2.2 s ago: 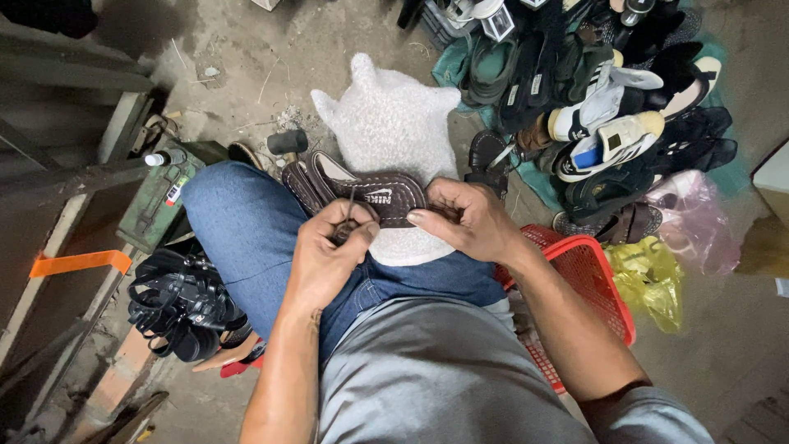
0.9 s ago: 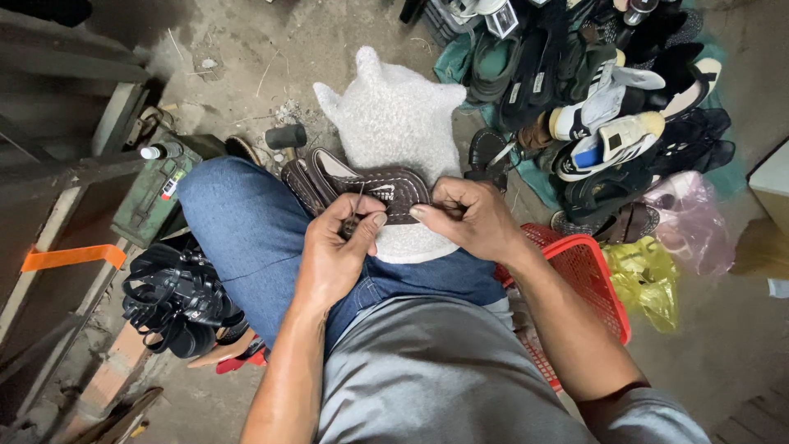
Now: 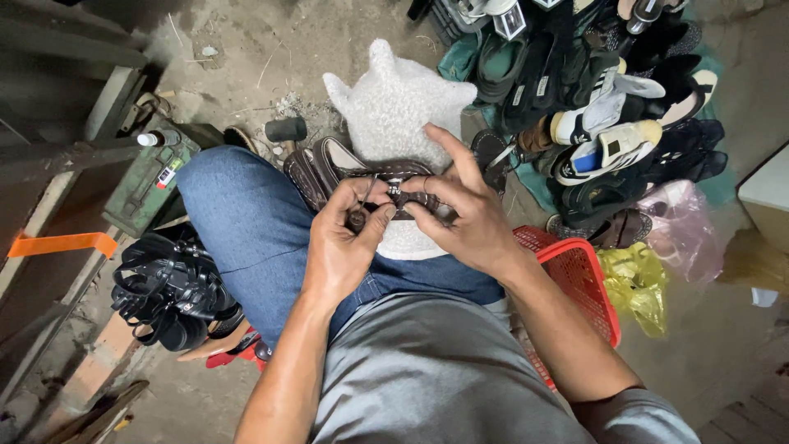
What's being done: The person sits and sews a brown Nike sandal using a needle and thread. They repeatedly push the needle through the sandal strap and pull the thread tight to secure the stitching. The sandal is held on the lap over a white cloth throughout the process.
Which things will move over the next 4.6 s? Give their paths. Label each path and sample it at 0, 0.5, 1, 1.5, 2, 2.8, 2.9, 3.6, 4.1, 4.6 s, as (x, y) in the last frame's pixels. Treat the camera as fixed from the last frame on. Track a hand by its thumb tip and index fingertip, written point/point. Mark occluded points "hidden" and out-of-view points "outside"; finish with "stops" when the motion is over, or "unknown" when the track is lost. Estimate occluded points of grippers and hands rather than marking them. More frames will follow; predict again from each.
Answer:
brown Nike sandal: (354, 173) (353, 175) (353, 177) (361, 184) (358, 188) (354, 182) (355, 181) (364, 190) (358, 190) (375, 196)
sewing awl needle with dark handle: (359, 215) (363, 215) (370, 221) (383, 231) (365, 252) (366, 221) (365, 218) (132, 361) (279, 320) (413, 282)
dark sewing thread: (422, 186) (427, 184) (426, 184) (454, 181) hidden hidden hidden (274, 270) (253, 248) (289, 244)
left hand: (389, 208)/(383, 189) (393, 209)/(390, 195) (399, 214)/(405, 204) (408, 226)/(400, 241) (388, 230)/(376, 262) (394, 213)/(377, 207) (394, 208)/(383, 209) (194, 335)/(186, 327) (342, 256)/(341, 206) (410, 266)/(428, 232)
right hand: (412, 205)/(406, 189) (415, 193)/(409, 188) (415, 195)/(409, 190) (420, 198)/(438, 158) (407, 208)/(427, 206) (417, 205)/(447, 224) (420, 207)/(448, 224) (430, 214)/(472, 224) (422, 219)/(463, 230) (487, 219)/(512, 218)

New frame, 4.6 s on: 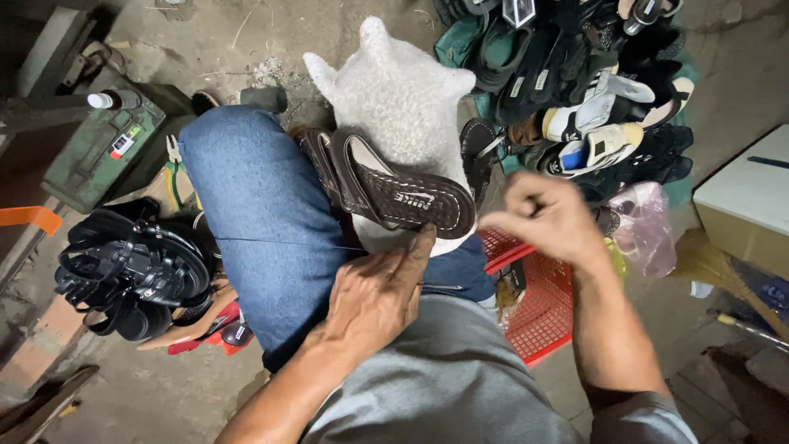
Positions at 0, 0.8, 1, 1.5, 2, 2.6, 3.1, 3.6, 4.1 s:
sewing awl needle with dark handle: (419, 285) (443, 288) (439, 287) (440, 290) (442, 290) (449, 276) (363, 262) (383, 252) (400, 244)
dark sewing thread: (290, 243) (312, 246) (492, 219) (320, 253) (321, 262) (301, 249) (265, 241) stops
left hand: (416, 268)/(439, 234) (429, 270)/(442, 224) (422, 273)/(439, 225) (423, 277)/(440, 227) (426, 279)/(441, 232) (433, 264)/(456, 232) (387, 243)/(388, 197) (417, 271)/(432, 226) (426, 259)/(445, 223)
right hand: (491, 218)/(518, 220) (464, 221)/(454, 177) (492, 195)/(492, 220) (462, 237)/(440, 229) (491, 217)/(468, 178) (458, 218)/(471, 234) (480, 191)/(471, 216) (485, 200)/(470, 228) (483, 207)/(469, 234)

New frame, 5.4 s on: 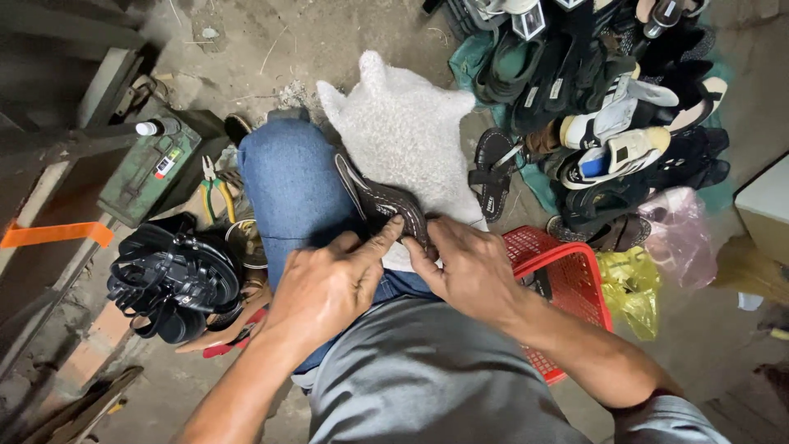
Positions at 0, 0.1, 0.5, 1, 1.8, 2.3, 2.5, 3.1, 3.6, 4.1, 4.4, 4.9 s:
brown Nike sandal: (382, 202) (377, 203) (375, 203) (377, 200) (361, 215) (368, 211) (370, 210) (366, 205) (363, 196) (373, 224) (367, 215) (369, 212)
sewing awl needle with dark handle: hidden hidden (351, 268) hidden hidden (344, 246) (360, 240) (361, 236) hidden hidden hidden (326, 250)
dark sewing thread: (286, 238) (286, 238) (286, 238) (286, 238) hidden hidden hidden hidden hidden hidden (409, 255) (264, 250)
left hand: (379, 266)/(398, 220) (370, 264)/(399, 222) (368, 256)/(402, 224) (371, 258)/(397, 231) (353, 257)/(358, 242) (343, 266)/(352, 242) (351, 261)/(357, 235) (349, 257)/(358, 231) unknown
right hand: (408, 243)/(434, 250) (405, 245)/(432, 251) (399, 245)/(432, 265) (401, 241)/(428, 257) (405, 249)/(406, 233) (409, 245)/(397, 232) (410, 243)/(399, 234) (401, 228)/(389, 217) (424, 240)/(395, 219) (419, 241)/(395, 234) (472, 292)/(451, 293) (400, 255)/(390, 188)

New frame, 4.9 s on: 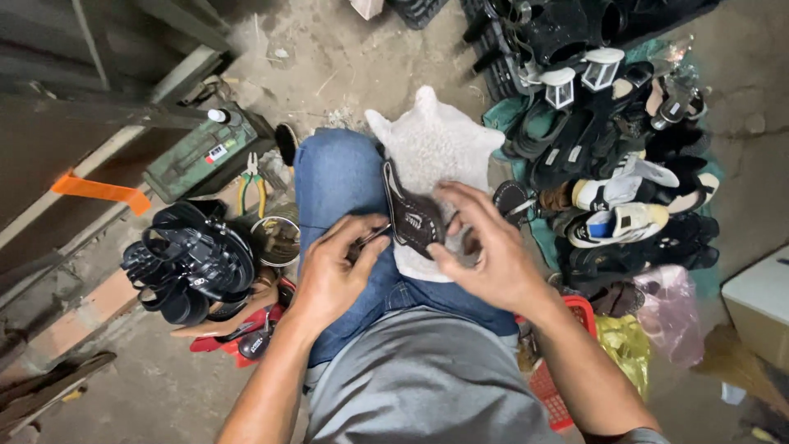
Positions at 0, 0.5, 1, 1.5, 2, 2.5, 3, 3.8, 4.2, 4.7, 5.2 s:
brown Nike sandal: (409, 215) (418, 213) (418, 214) (419, 212) (418, 214) (410, 221) (410, 221) (415, 215) (420, 212) (443, 218) (444, 210)
sewing awl needle with dark handle: (367, 239) (400, 238) (404, 256) (421, 237) (400, 265) (109, 282) (383, 259) (411, 270) (419, 261) (436, 218) (427, 214)
dark sewing thread: (316, 227) (320, 232) (333, 232) (328, 234) (327, 233) (316, 251) (338, 240) (330, 245) (322, 236) stops
left hand: (385, 241)/(388, 223) (418, 233)/(425, 227) (434, 255)/(424, 261) (417, 238)/(433, 233) (427, 263)/(427, 265) (141, 275)/(142, 289) (391, 260)/(392, 222) (421, 253)/(433, 241) (431, 248)/(444, 233) (425, 255)/(430, 212) (453, 252)/(471, 216)
right hand: (435, 252)/(438, 192) (453, 245)/(457, 206) (459, 239)/(460, 227) (460, 239)/(468, 236) (460, 240)/(467, 232) (478, 231)/(502, 251) (436, 249)/(446, 211) (433, 260)/(462, 256) (450, 248)/(467, 259) (510, 226)/(491, 234) (509, 222)/(495, 239)

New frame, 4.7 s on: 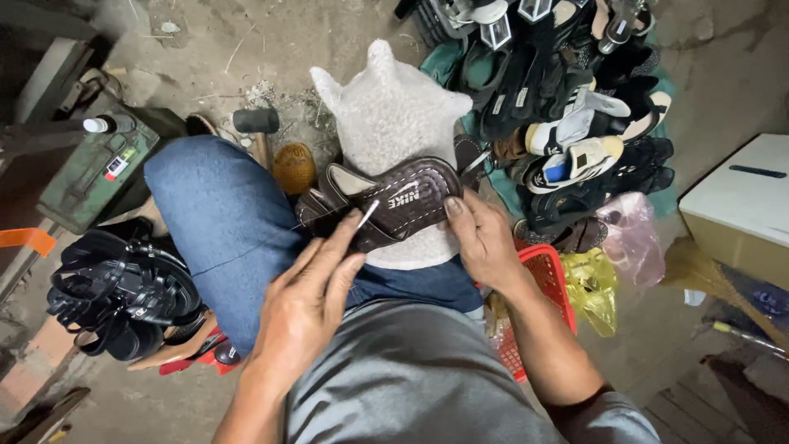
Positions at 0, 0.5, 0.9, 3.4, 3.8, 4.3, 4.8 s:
brown Nike sandal: (382, 205) (379, 198) (384, 194) (365, 173) (360, 179) (382, 134) (362, 199)
left hand: (358, 264)/(354, 213) (390, 251)/(403, 208) (395, 244)/(408, 204) (349, 220)/(363, 185) (341, 219)/(331, 210) (359, 200)/(330, 220) (347, 234)/(343, 220)
right hand: (453, 205)/(437, 212) (452, 201)/(443, 218) (450, 201)/(443, 219) (436, 169)/(446, 181) (376, 197)/(371, 193) unknown

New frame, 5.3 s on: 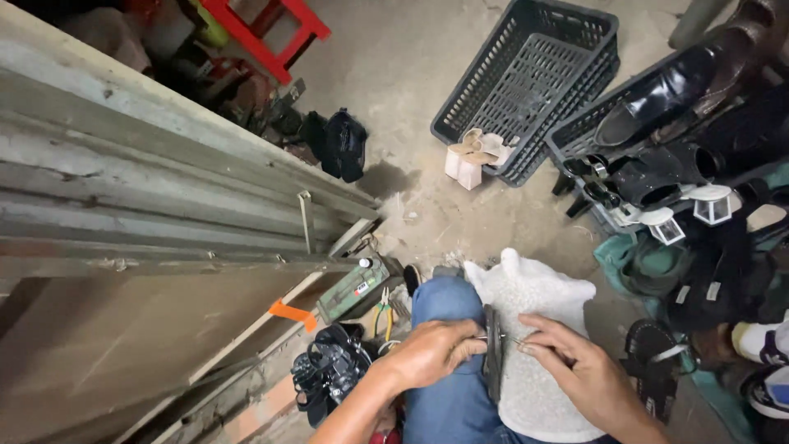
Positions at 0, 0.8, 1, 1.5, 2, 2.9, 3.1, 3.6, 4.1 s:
brown Nike sandal: (493, 352) (469, 301) (469, 301) (469, 301) (493, 301) (527, 296) (524, 307) (524, 302) (525, 316)
sewing awl needle with dark handle: (478, 337) (446, 333) (455, 336) (457, 333) (460, 345) (482, 330) (482, 337) (495, 339) (501, 340)
left hand: (484, 349)/(475, 344) (465, 352)/(436, 344) (465, 349)/(450, 349) (464, 347)/(451, 350) (472, 358)/(457, 362) (507, 324)/(513, 322) (501, 335)/(511, 333) (521, 330)/(497, 343) (510, 332)/(488, 350)
right hand: (530, 351)/(518, 323) (504, 352)/(500, 342) (493, 360)/(504, 301) (475, 334)/(479, 316) (486, 324)/(487, 326) (519, 326)/(516, 318) (524, 337)/(528, 318) (530, 332)/(537, 305) (531, 322)/(541, 298)

